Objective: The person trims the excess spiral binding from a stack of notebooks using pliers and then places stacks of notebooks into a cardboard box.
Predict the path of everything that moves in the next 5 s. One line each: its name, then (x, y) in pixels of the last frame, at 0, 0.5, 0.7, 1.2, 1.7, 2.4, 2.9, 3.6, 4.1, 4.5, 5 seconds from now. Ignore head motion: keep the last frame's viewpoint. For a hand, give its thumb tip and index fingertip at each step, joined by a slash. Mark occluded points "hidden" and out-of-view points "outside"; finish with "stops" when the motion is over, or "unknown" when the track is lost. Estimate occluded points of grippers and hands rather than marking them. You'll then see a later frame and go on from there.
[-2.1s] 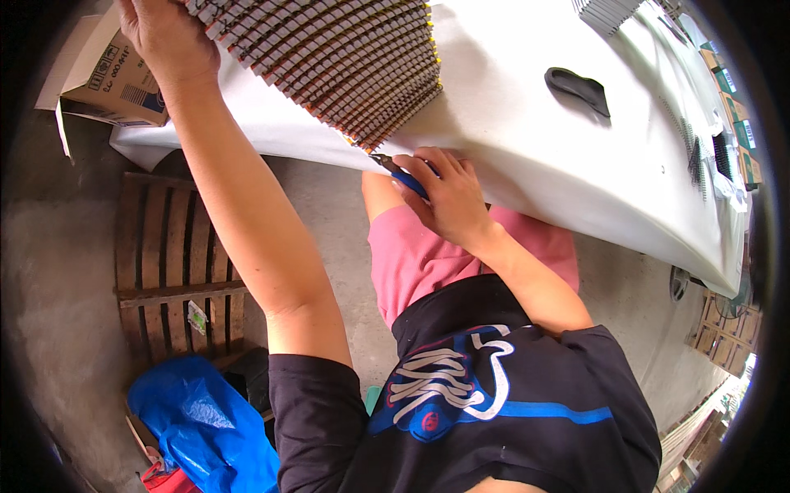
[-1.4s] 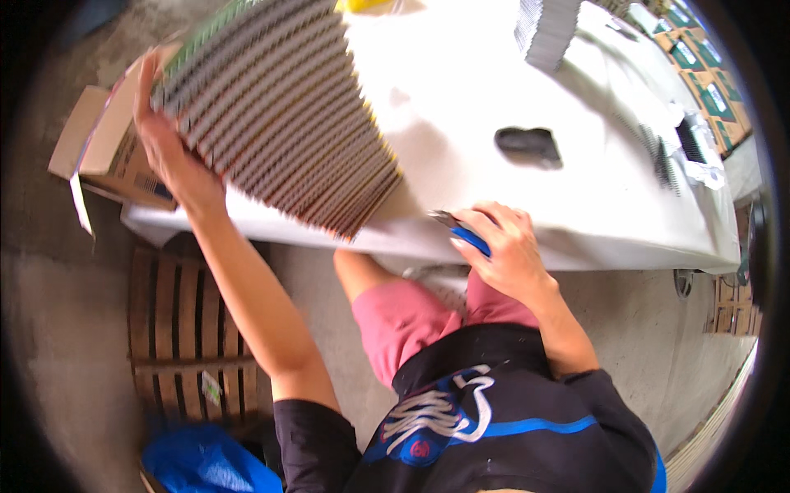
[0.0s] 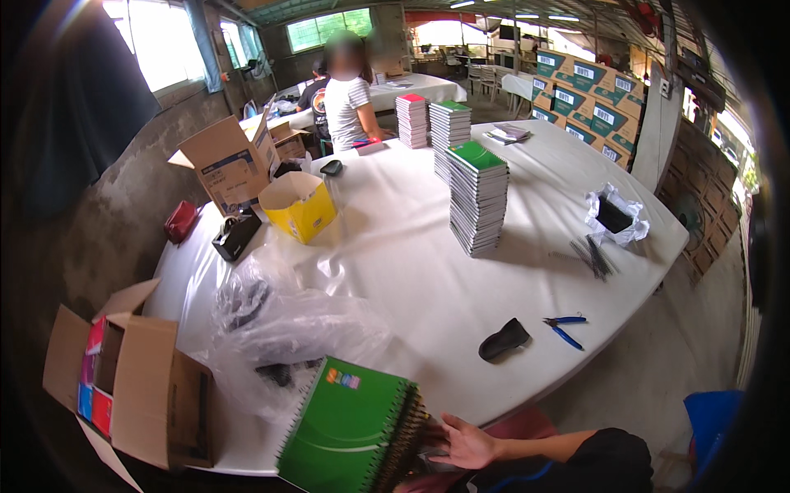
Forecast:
stack of yellow spiral notebooks: (401, 444) (428, 419) (411, 422) (438, 306) (440, 272) (454, 207) (450, 197) (443, 185) stops
small bunch of green spiral notebooks: (343, 425) (379, 408) (404, 360) (431, 236) (428, 207) (438, 146) (475, 123) (478, 108) (472, 90) (524, 95) (476, 161)
left hand: (367, 444)/(353, 423) (388, 443)/(378, 425) (407, 425)/(399, 408) (435, 326)/(426, 311) (436, 289)/(427, 279) (442, 174)/(424, 165) (452, 184)/(433, 173) (449, 154)/(421, 139) (456, 125)/(451, 122) (386, 151)/(377, 148) (429, 176)/(405, 172)
right hand: (438, 419)/(417, 425) (428, 411)/(407, 399) (443, 382)/(425, 372) (462, 276)/(450, 273) (470, 276)/(465, 276) (450, 160)/(456, 164) (500, 132)/(490, 141) (500, 121)/(496, 116) (488, 123)/(484, 119) (518, 92)/(510, 93) (451, 156)/(459, 139)

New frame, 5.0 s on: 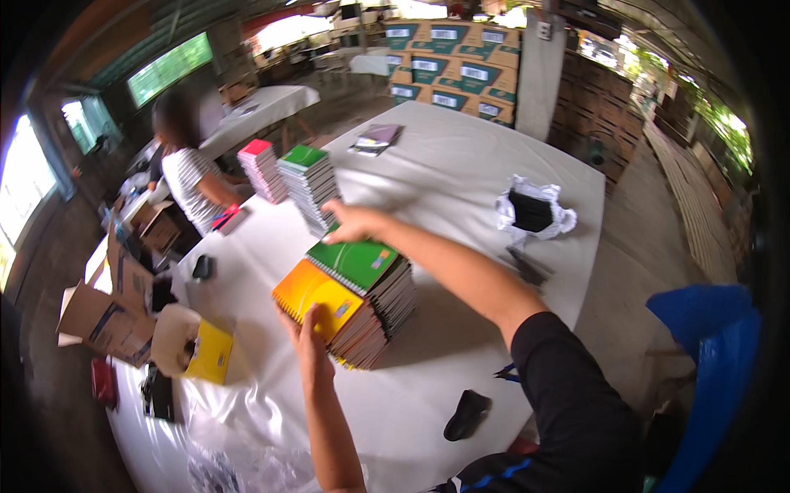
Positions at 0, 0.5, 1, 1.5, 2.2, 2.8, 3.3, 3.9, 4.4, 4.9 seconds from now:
stack of yellow spiral notebooks: (331, 314) (324, 320) (315, 325) (307, 316) (331, 330) stops
left hand: (306, 308)/(275, 298) (292, 309)/(269, 295) (256, 320)/(281, 299) (280, 346)/(304, 337) outside unknown
right hand: (318, 245)/(319, 210) (321, 259)/(342, 215) (346, 219)/(337, 238) (388, 249)/(380, 263) (429, 342)/(411, 332) unknown

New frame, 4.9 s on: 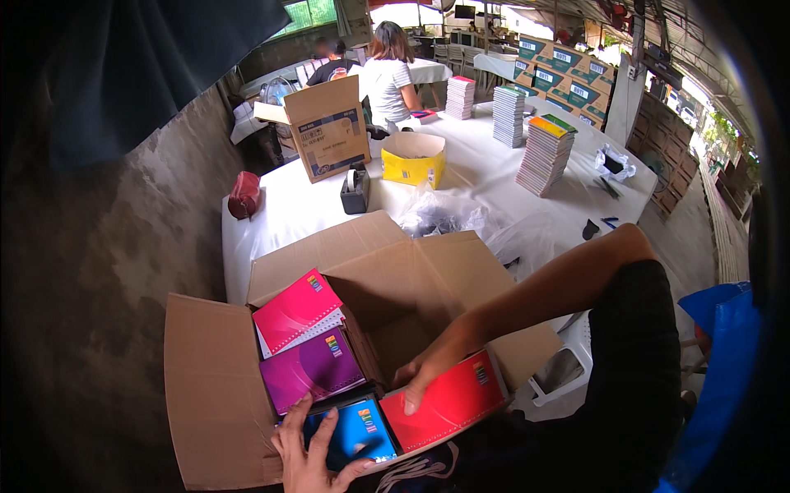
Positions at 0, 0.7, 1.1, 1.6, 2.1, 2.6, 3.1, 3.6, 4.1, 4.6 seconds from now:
stack of red unbound notebooks: (444, 402) (458, 415) (457, 426) (453, 298) (581, 215) (551, 237) (555, 231) (570, 218) stops
left hand: (371, 463)/(329, 413) (305, 473)/(241, 460) (312, 455)/(293, 436) (313, 443)/(277, 416) (462, 376)/(426, 360) (498, 324)/(443, 331) (499, 337)/(437, 350) (497, 415)/(459, 389) (380, 476)/(329, 453) (365, 465)/(337, 453)
right hand: (406, 416)/(401, 408) (502, 434)/(416, 390) (458, 419)/(401, 396) (499, 284)/(400, 247) (586, 212)/(575, 209) (555, 231)/(547, 234) (559, 222)/(555, 223) (567, 157)/(555, 131) (433, 397)/(448, 369) (422, 408)/(432, 408)

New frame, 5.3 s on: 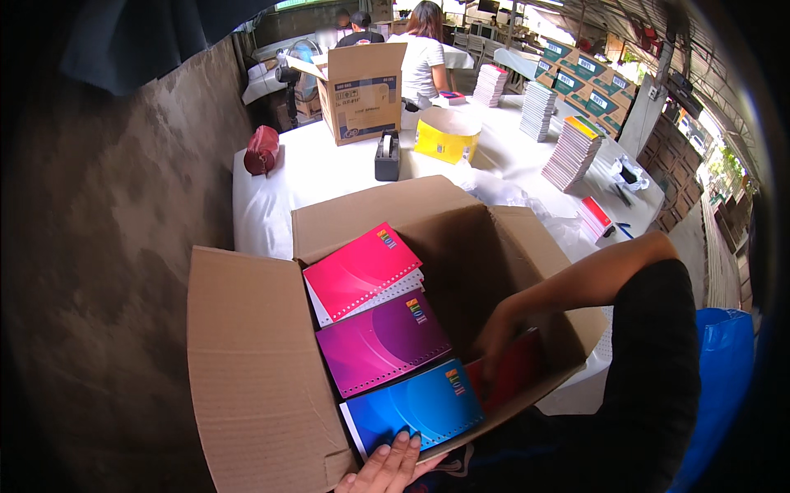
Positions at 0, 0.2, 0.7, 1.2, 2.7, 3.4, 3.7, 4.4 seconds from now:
stack of red unbound notebooks: (509, 370) (510, 372) (505, 375) (507, 372) (619, 197) (594, 210) stops
left hand: (437, 452)/(410, 439) (431, 455)/(414, 443) (411, 449)/(418, 449) (417, 452)/(419, 447) (658, 381)/(656, 355) (583, 203)/(565, 223) (584, 200)/(572, 211) (585, 193)/(564, 212)
right hand: (491, 385)/(489, 373) (491, 391)/(481, 378) (486, 382)/(484, 386) (490, 377)/(476, 387) (626, 180)/(606, 172) (600, 198)/(588, 205) (600, 196)/(587, 201) (600, 184)/(581, 195)

